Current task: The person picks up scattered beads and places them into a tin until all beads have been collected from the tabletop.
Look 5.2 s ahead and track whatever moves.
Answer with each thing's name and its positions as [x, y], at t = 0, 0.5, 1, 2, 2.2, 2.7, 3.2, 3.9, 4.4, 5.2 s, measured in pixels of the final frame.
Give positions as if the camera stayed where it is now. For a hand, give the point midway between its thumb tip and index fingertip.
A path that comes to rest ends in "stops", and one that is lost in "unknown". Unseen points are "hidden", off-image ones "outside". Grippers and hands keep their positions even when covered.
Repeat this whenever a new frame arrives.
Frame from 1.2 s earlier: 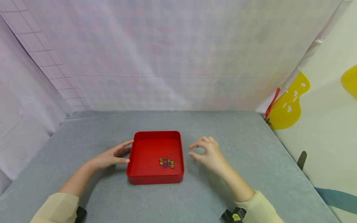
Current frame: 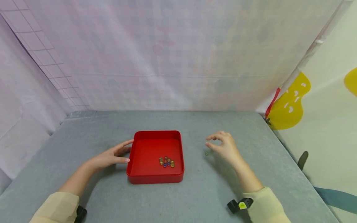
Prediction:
green glass bead: [212, 150] [212, 150] [212, 150] [212, 149] [212, 149] [211, 149] [210, 147] [208, 146] [203, 146] [196, 148]
right hand: [211, 140] [215, 141] [216, 144] [216, 149] [216, 149] [215, 148] [214, 147] [211, 146] [207, 146] [200, 149]

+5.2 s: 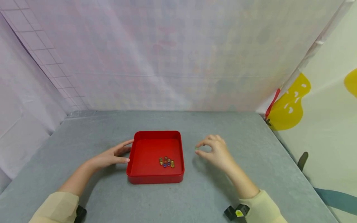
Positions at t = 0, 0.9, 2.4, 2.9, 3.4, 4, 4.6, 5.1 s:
green glass bead: [196, 149] [182, 155] [168, 168] stops
right hand: [201, 149] [188, 155] [178, 163] [183, 159] [189, 155] [199, 148] [205, 145] [208, 145]

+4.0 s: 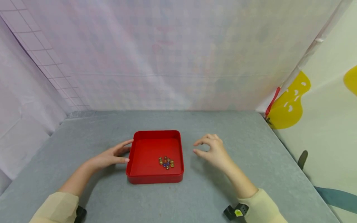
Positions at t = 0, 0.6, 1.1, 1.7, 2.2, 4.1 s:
right hand: [199, 147] [205, 145] [208, 145] [210, 146] [210, 149] [210, 152]

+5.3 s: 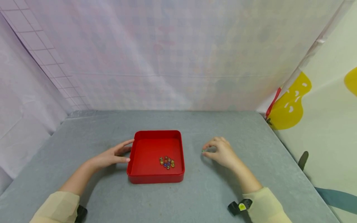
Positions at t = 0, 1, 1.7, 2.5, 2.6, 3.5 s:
green glass bead: [202, 151] [196, 149] [189, 149] [178, 150] [177, 150] [174, 171]
right hand: [207, 151] [201, 150] [193, 149] [183, 150] [182, 150] [179, 152]

